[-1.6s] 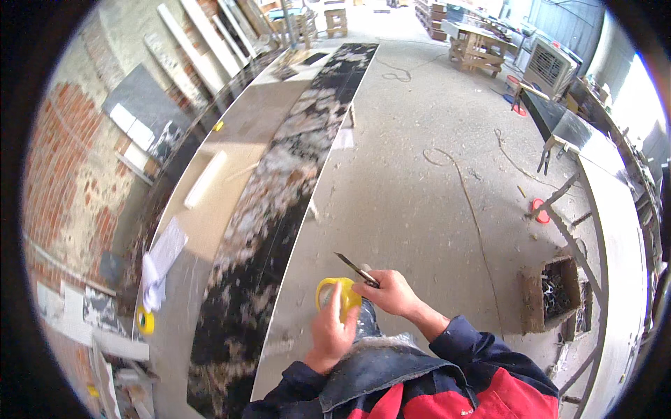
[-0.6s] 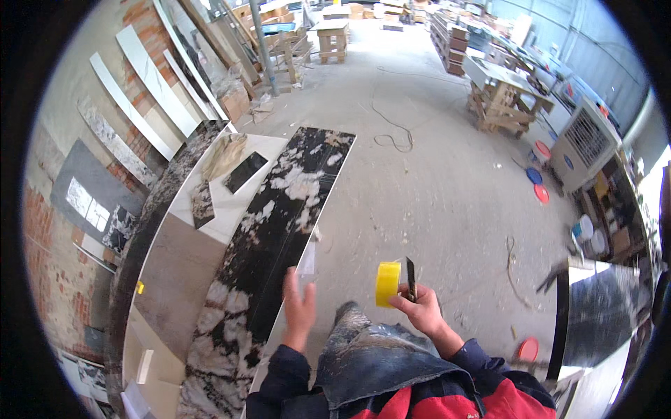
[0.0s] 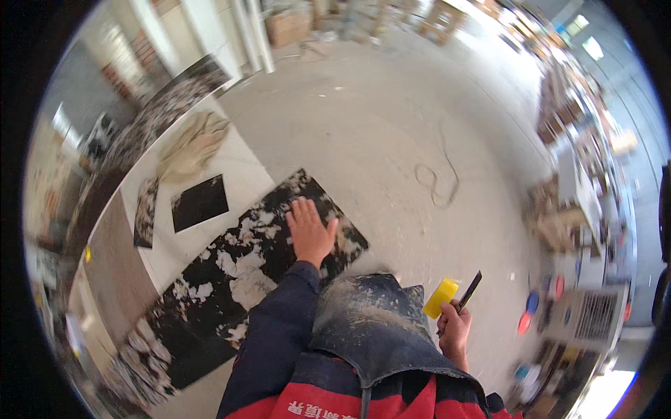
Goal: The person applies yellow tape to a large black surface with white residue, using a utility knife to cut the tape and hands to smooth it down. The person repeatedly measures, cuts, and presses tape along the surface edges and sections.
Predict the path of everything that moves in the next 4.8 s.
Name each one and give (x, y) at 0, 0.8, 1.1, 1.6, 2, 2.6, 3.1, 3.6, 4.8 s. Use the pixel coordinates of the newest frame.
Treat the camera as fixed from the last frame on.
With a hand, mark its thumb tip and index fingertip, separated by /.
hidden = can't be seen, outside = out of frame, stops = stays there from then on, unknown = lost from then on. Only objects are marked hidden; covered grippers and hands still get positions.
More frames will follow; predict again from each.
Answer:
yellow tape roll: (441, 299) (329, 107) (241, 122) (202, 136) (208, 130) (224, 130) (244, 124) stops
utility knife: (469, 292) (325, 91) (241, 122) (200, 145) (208, 141) (209, 135) (222, 133) stops
long black marble-patterned slab: (225, 288) (225, 288) (225, 288) (190, 307) (205, 307) (237, 286) (242, 288) (251, 286) (266, 273)
small black rectangular tile: (199, 203) (199, 203) (199, 203) (199, 203) (199, 203) (199, 203) (199, 203) (241, 195) (337, 207)
left hand: (333, 218)/(309, 199) (337, 197)/(309, 210) (330, 195)/(305, 215) (338, 192)/(312, 217) (327, 194)/(300, 217) (322, 205)/(294, 226) (314, 211)/(288, 231) (307, 218)/(282, 237) (356, 230)/(352, 241)
right hand: (445, 303)/(447, 303) (336, 102)/(339, 100) (250, 119)/(248, 114) (210, 138)/(204, 135) (218, 128)/(213, 125) (221, 122)/(216, 121) (253, 180)/(233, 174) (259, 208)/(232, 189) (342, 181)/(339, 202)

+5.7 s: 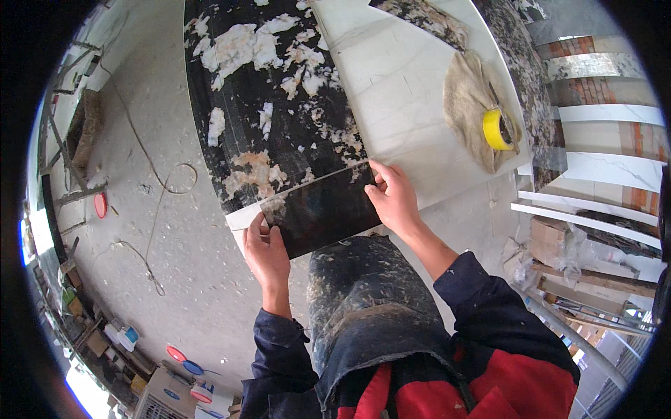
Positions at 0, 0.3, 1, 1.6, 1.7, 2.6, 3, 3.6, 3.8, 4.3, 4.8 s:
small black rectangular tile: (323, 211) (325, 210) (328, 191) (322, 188) (322, 190) (330, 206) (329, 206) stops
left hand: (274, 229)/(263, 215) (274, 228)/(262, 215) (279, 208)/(273, 201) (278, 205)/(270, 194) (278, 205)/(270, 196) (274, 219)/(261, 201) stops
right hand: (369, 188)/(371, 163) (368, 186)/(371, 162) (362, 177)/(365, 158) (359, 175)/(363, 155) (360, 176)/(363, 157) (370, 183)/(374, 157) stops

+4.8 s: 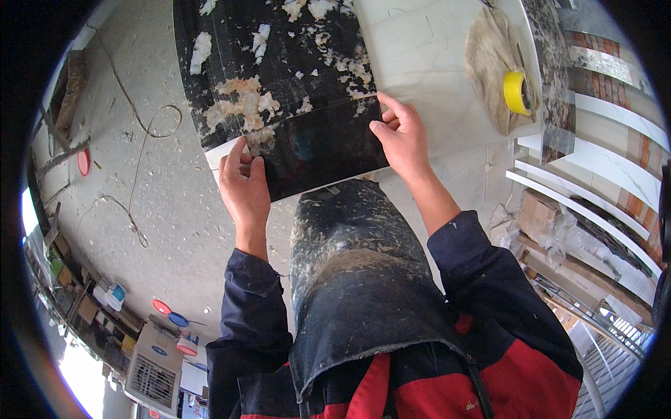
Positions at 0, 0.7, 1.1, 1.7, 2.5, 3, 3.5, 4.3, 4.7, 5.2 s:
yellow tape roll: (517, 92) (517, 92) (517, 92) (517, 92) (517, 92) (517, 92) (514, 93) (491, 95) (453, 152) (382, 144)
utility knife: (520, 59) (520, 59) (520, 59) (520, 59) (520, 59) (520, 59) (520, 59) (544, 65) (532, 42) hidden
small black rectangular tile: (317, 147) (320, 147) (319, 148) (318, 147) (283, 155) stops
left hand: (257, 160)/(244, 140) (260, 159)/(247, 138) (258, 158)/(246, 139) (246, 173)/(235, 150) (270, 187)/(246, 153) (283, 206)/(260, 164) (230, 218)/(208, 187) (494, 93)/(483, 73) (469, 126)/(463, 95) (323, 162)/(323, 143)
right hand: (373, 124)/(377, 97) (374, 124)/(379, 96) (374, 123)/(381, 94) (374, 130)/(379, 97) (346, 109)/(343, 75) (276, 99)/(282, 60) (504, 103)/(515, 89) (530, 95)/(536, 90) (485, 130)/(438, 99) (379, 138)/(366, 101)

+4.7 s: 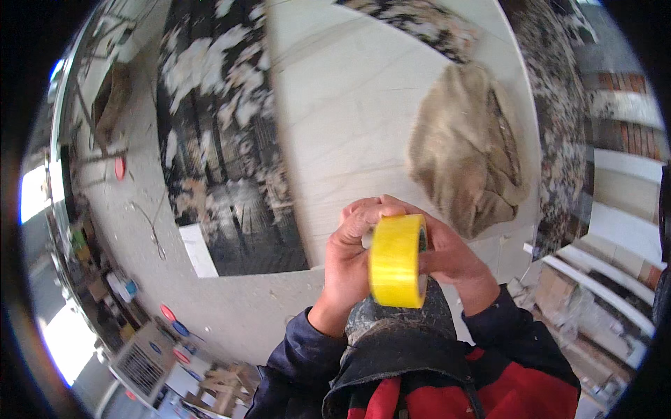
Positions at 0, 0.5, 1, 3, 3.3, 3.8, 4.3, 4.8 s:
yellow tape roll: (398, 261) (324, 249) (313, 264) (348, 212) (347, 213) (343, 211) (335, 212) (319, 212)
left hand: (401, 245)/(397, 212) (263, 265)/(269, 248) (271, 270)/(264, 264) (219, 230)/(216, 235) (219, 230)/(215, 234) (223, 232)/(190, 235) (198, 194)/(175, 188) (242, 175)/(216, 165)
right hand: (413, 253)/(386, 208) (313, 250)/(304, 216) (278, 285)/(268, 237) (333, 243)/(335, 209) (334, 243)/(335, 208) (333, 239)/(334, 207) (331, 236)/(327, 206) (316, 235)/(315, 208)

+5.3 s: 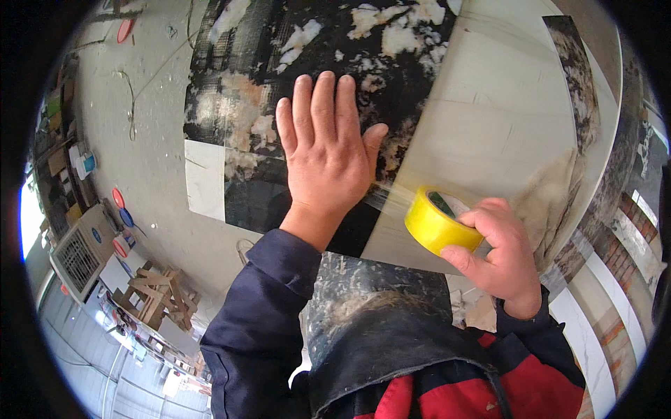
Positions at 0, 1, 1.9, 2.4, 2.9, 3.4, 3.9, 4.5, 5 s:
utility knife: hidden hidden hidden (564, 209) (457, 331) (400, 253) (400, 243) (392, 256) (394, 285)
left hand: (380, 126)/(346, 82) (306, 173)/(262, 138) (388, 233)/(380, 188) (371, 234)/(406, 198) (426, 219)/(440, 212) (442, 228)/(451, 214) (444, 233)/(450, 219) (438, 231)/(436, 224) (433, 230)/(434, 223)
right hand: (440, 256)/(454, 231) (439, 256)/(455, 226) (560, 152)/(580, 133) (549, 224)/(558, 218) (430, 337)/(431, 326) (360, 254)/(378, 243) (365, 248)/(382, 235) (359, 262)/(376, 250) (366, 282)/(383, 269)

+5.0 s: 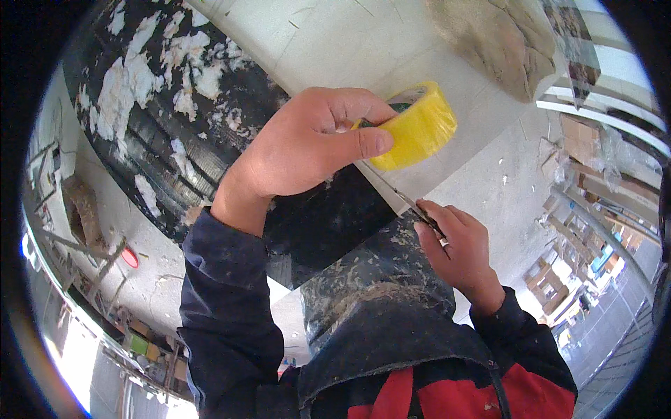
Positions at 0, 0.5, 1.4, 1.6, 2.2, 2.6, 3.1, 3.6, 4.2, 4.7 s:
yellow tape roll: (410, 127) (475, 142) (363, 127) stops
utility knife: (419, 213) (461, 141) (458, 74) stops
long black marble-patterned slab: (163, 105) (163, 105) (163, 105) (163, 105) (266, 117) (263, 120) (303, 175) (313, 185) stops
small black rectangular tile: (325, 222) (325, 222) (325, 222) (325, 222) (345, 225) (354, 221) (398, 266) (391, 273) (408, 251) (413, 227)
left hand: (384, 139)/(390, 130) (470, 211)/(487, 175) (308, 277)/(265, 276) (339, 260)/(294, 252) (321, 234)/(330, 237) (327, 237)/(336, 236) (371, 276)/(372, 268) (356, 269)/(341, 245) (374, 250)/(363, 235) (363, 240)/(357, 226)
right hand: (421, 227)/(422, 203) (476, 168)/(477, 145) (427, 193)/(417, 147) (434, 199)/(429, 150) (424, 149)/(422, 150) (430, 151)/(433, 158) (456, 209)/(451, 205) (428, 197)/(415, 180) (432, 200)/(423, 180) (439, 186)/(437, 164)

